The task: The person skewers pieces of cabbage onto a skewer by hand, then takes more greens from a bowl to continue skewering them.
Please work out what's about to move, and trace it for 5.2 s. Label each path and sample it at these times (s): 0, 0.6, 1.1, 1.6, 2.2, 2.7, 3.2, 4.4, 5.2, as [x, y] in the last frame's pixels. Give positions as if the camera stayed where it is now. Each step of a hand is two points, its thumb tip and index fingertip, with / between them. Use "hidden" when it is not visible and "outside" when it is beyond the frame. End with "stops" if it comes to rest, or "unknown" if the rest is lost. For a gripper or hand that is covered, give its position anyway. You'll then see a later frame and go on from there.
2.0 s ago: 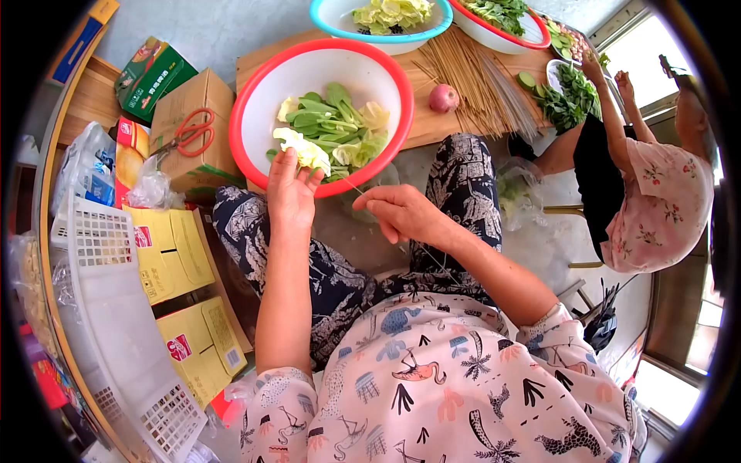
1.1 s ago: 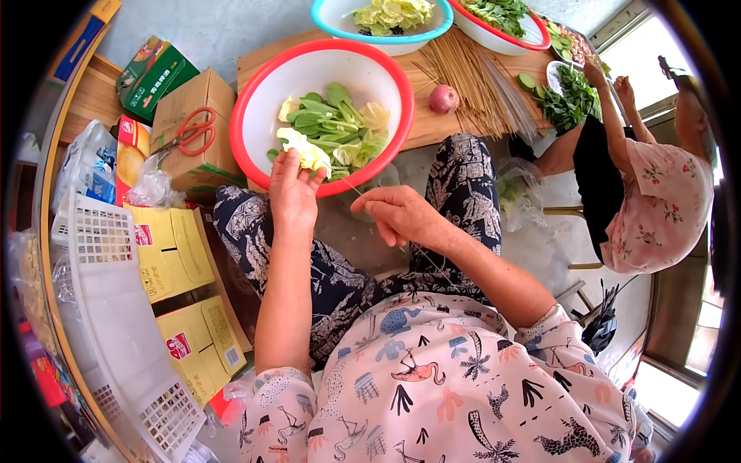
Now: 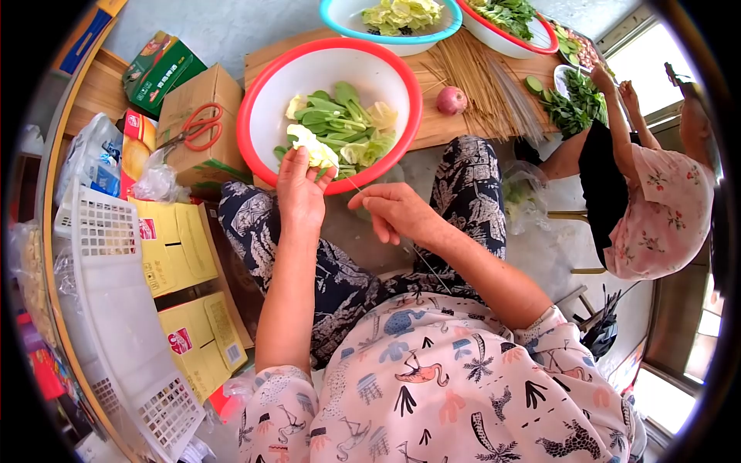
thin metal skewer: [391, 222] [387, 223] [384, 221] [378, 207] [373, 198] [374, 198] [374, 197] [372, 207] [382, 221]
pale cabbage leaf: [314, 148] [312, 147] [316, 147] [318, 153] [320, 154] [321, 152] [330, 153] [324, 157] [321, 155]
left hand: [302, 149]/[302, 146] [301, 148]/[302, 146] [305, 148]/[306, 144] [301, 149]/[306, 147] [304, 149]/[311, 147] [308, 148]/[313, 144] [315, 151]/[323, 145] [311, 153]/[312, 146] [311, 152]/[307, 144]
right hand: [368, 202]/[355, 209] [363, 196]/[348, 205] [361, 193]/[345, 200] [367, 199]/[355, 200] [367, 198]/[357, 201] [367, 194]/[357, 197] [357, 187]/[346, 189] [368, 192]/[345, 171] [362, 198]/[343, 175]

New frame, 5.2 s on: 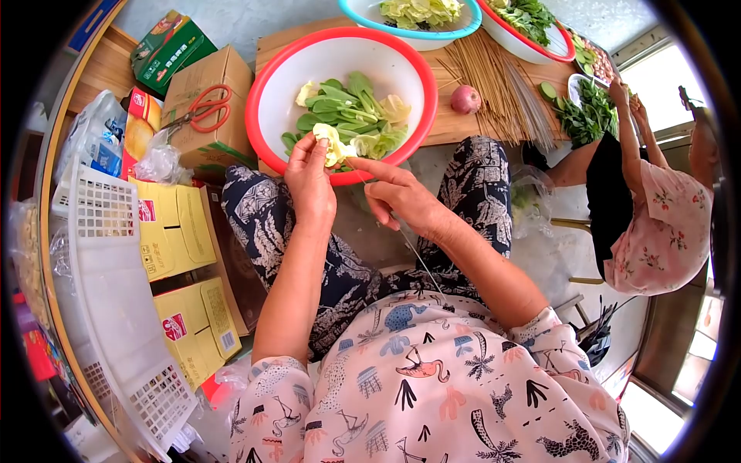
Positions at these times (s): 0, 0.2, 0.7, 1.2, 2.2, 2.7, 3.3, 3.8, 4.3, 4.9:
thin metal skewer: [391, 216] [399, 217] [404, 215] [406, 213] [392, 196] [394, 196] [438, 179] [436, 179] [434, 178] [403, 104]
pale cabbage leaf: [332, 145] [334, 144] [343, 145] [344, 144] [339, 144] [354, 148] [423, 136] [417, 140] [411, 143] [393, 79]
pale cabbage leaf: [365, 142] [365, 142] [365, 142] [365, 142] [365, 142] [365, 142] [365, 142] [363, 135] [356, 117] [345, 116]
left hand: [322, 141]/[319, 132] [319, 138]/[322, 129] [336, 143]/[333, 129] [336, 143]/[330, 127] [328, 138]/[326, 127] [355, 146]/[352, 136] [342, 123]/[342, 122] [363, 124]/[359, 124] [342, 120]/[337, 108] [333, 116]/[339, 105]
right hand: [373, 192]/[354, 167] [377, 190]/[356, 167] [382, 181]/[366, 168] [377, 175]/[362, 164] [376, 174]/[371, 179] [386, 183]/[380, 190] [439, 164]/[430, 170] unknown

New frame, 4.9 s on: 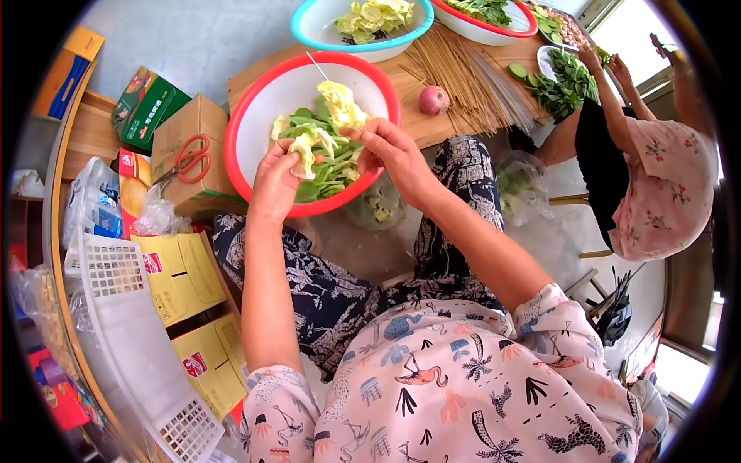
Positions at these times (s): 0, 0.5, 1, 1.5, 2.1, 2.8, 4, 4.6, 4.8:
thin metal skewer: [357, 127] [329, 140] [342, 188] [341, 205] [333, 211] [334, 210] [330, 206] stops
pale cabbage leaf: [342, 105] [302, 119] [314, 164] [315, 187] [309, 190] [309, 188] [307, 183] stops
pale cabbage leaf: [309, 149] [299, 162] [273, 153] [278, 148] [273, 152] [275, 153] [283, 153] stops
left hand: [297, 153]/[300, 140] [290, 160]/[295, 145] [266, 154]/[267, 145] [273, 155]/[269, 145] [267, 154]/[267, 145] [267, 154]/[269, 145] [270, 151]/[272, 147] [271, 152]/[276, 148] [273, 151]/[278, 148]
right hand: [368, 132]/[359, 141] [333, 134]/[326, 139] [347, 181]/[342, 190] [343, 205]/[337, 211] [334, 211]/[327, 214] [334, 208]/[327, 211] [330, 203]/[322, 206] [325, 200]/[318, 205] [325, 198]/[319, 204]

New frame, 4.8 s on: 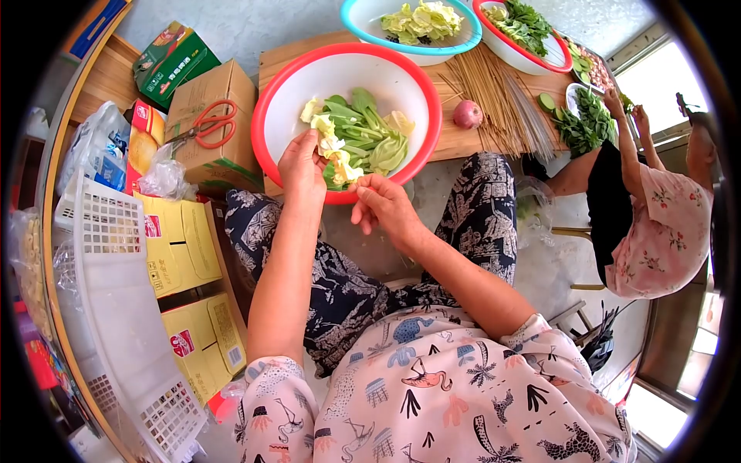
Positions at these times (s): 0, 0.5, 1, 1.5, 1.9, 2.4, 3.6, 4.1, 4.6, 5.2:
thin metal skewer: [360, 194] [361, 193] [364, 194] [350, 179] [370, 146] [438, 25] hidden hidden hidden hidden
pale cabbage leaf: [344, 169] [343, 167] [339, 166] [325, 160] [349, 131] [416, 18] [440, 18] stops
pale cabbage leaf: [328, 138] [325, 137] [321, 136] [298, 133] [320, 105] outside [430, 8] stops
left hand: [312, 130]/[316, 128] [307, 131]/[309, 129] [315, 127]/[315, 126] [290, 126]/[290, 125] [284, 127]/[300, 126] [294, 123]/[311, 122] [330, 119]/[342, 120] [331, 126]/[340, 128] [332, 130]/[339, 132] [331, 133]/[336, 134]
right hand: [361, 188]/[353, 192] [364, 183]/[358, 190] [372, 200]/[363, 202] [383, 209]/[378, 207] [414, 180]/[408, 182] [468, 53]/[460, 59] [456, 25]/[458, 28] [543, 119]/[542, 121] [532, 153]/[533, 155] [533, 155]/[532, 160]

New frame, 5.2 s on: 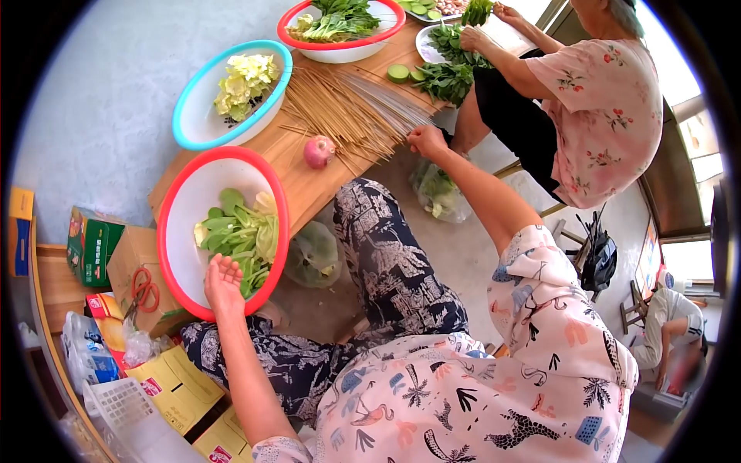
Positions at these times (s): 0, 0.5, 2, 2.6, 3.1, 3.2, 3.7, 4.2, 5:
thin metal skewer: [388, 118] [388, 130] [323, 228] [314, 248] [312, 251] [314, 255] [297, 308] [284, 284] [288, 303]
pale yellow cabbage leaf: [265, 204] [265, 204] [265, 204] [266, 201] [246, 201] [233, 209] [201, 260] [243, 275] [214, 256]
left hand: [211, 261]/[218, 255] [209, 259]/[215, 252] [257, 195]/[252, 193] [259, 201]/[252, 191] [243, 206]/[239, 192] [226, 216]/[224, 201] [199, 264]/[196, 251] [243, 276]/[239, 264] [218, 264]/[214, 255]
right hand: [408, 139]/[411, 143] [409, 151]/[409, 155] [314, 215]/[304, 230] [304, 235]/[294, 246] [301, 239]/[291, 247] [301, 241]/[291, 243] [279, 300]/[272, 305] [248, 274]/[245, 263] [253, 276]/[249, 283]

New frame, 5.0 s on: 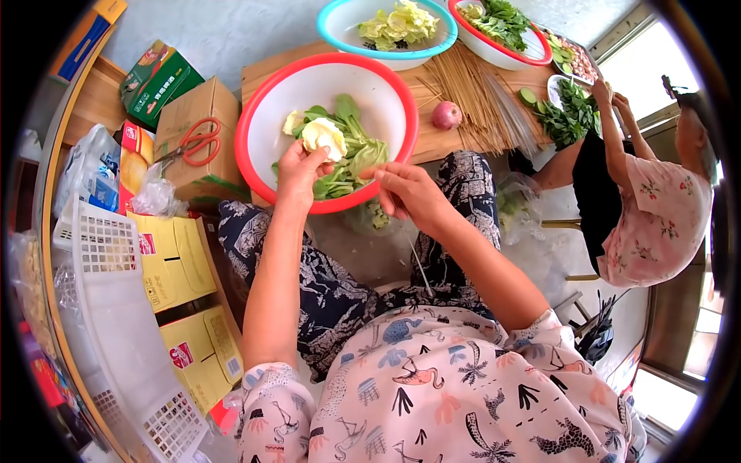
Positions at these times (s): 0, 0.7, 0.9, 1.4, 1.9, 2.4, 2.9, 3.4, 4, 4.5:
thin metal skewer: [397, 215] [400, 229] [400, 227] [390, 222] [379, 211] [375, 204] [379, 209] stops
pale yellow cabbage leaf: [324, 139] [326, 140] [327, 140] [326, 142] [322, 144] [335, 144] [337, 149] [330, 149] stops
right hand: [380, 172]/[365, 177] [371, 193]/[355, 201] [372, 192]/[355, 201] [364, 195]/[351, 202] [361, 196]/[350, 197] [364, 193]/[356, 192] [367, 198]/[362, 192] [369, 198]/[362, 193] stops

